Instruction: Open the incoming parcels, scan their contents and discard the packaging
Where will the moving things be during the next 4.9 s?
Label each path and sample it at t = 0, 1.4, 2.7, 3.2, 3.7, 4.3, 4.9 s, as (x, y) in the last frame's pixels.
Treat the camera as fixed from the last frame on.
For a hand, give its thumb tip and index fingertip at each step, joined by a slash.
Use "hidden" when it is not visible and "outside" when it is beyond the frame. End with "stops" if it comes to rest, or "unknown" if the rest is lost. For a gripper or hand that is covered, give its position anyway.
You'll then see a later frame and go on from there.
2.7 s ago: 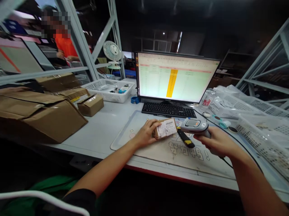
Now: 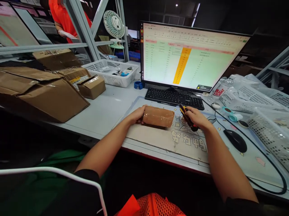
black and yellow utility knife: (188, 118) (188, 129) (183, 121) (184, 124) (176, 115) (202, 122) (201, 129)
left hand: (148, 105)/(149, 114) (159, 122)/(154, 108) (160, 125)/(158, 107) (159, 124)/(157, 108) (159, 123)/(157, 103) (160, 125)/(160, 105) (157, 116)/(158, 111)
right hand: (185, 113)/(182, 116) (174, 121)/(178, 124) (175, 116)/(174, 114) (176, 122)/(173, 121) (171, 115)/(170, 112) (186, 120)/(182, 121) (172, 119)/(169, 118)

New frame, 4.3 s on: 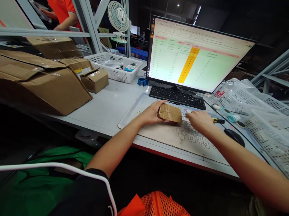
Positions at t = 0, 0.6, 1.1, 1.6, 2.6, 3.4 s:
small cardboard parcel: (170, 114) (165, 116) (162, 117) (163, 117) (166, 116) (170, 114)
black and yellow utility knife: (208, 120) (207, 126) (206, 132) stops
clear bubble wrap: hidden hidden hidden hidden (167, 120) (172, 111)
left hand: (168, 122)/(168, 101) (163, 113)/(163, 108) (165, 113)/(164, 112) unknown
right hand: (191, 117)/(186, 119) (178, 117)/(174, 115) (171, 118)/(168, 122) (171, 119)/(168, 121) (170, 121)/(172, 109) (183, 113)/(180, 112)

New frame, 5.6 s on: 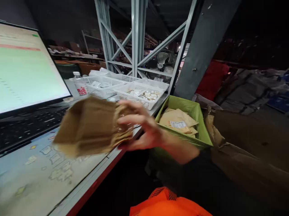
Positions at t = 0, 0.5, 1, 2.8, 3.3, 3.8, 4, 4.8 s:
clear bubble wrap: hidden hidden outside (62, 131) hidden hidden hidden hidden
small clear packets with white labels: hidden hidden hidden (36, 166) (38, 165) (40, 166) (31, 173) (5, 187)
right hand: (113, 150)/(111, 126) (187, 103)/(189, 102) outside (38, 115)/(57, 125) unknown

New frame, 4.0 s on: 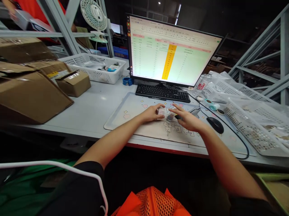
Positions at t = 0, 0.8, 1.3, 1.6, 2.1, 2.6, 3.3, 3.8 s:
grey barcode scanner: (195, 113) (195, 113) (195, 113) (195, 113) (195, 113) (196, 116) (175, 110) (169, 118)
small clear packets with white labels: (165, 114) (160, 110) (158, 112) (158, 110) (151, 107) (151, 109) (154, 110) (154, 110)
left hand: (164, 117)/(165, 108) (163, 110)/(163, 105) (161, 109)/(161, 106) (159, 109)/(159, 104) (153, 101)/(153, 100) (153, 103)/(152, 100) stops
right hand: (179, 121)/(169, 112) (162, 111)/(163, 105) (163, 113)/(162, 106) (159, 115)/(160, 107) (187, 108)/(191, 106) (194, 119)/(197, 120) (175, 118)/(175, 118) (170, 125)/(172, 127)

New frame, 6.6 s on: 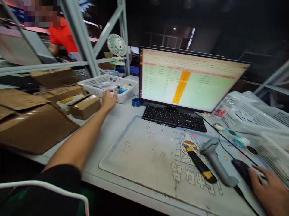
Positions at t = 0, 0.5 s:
left hand: (116, 95)/(114, 92) (107, 153)/(109, 147)
right hand: (256, 169)/(256, 156) (186, 128)/(185, 124)

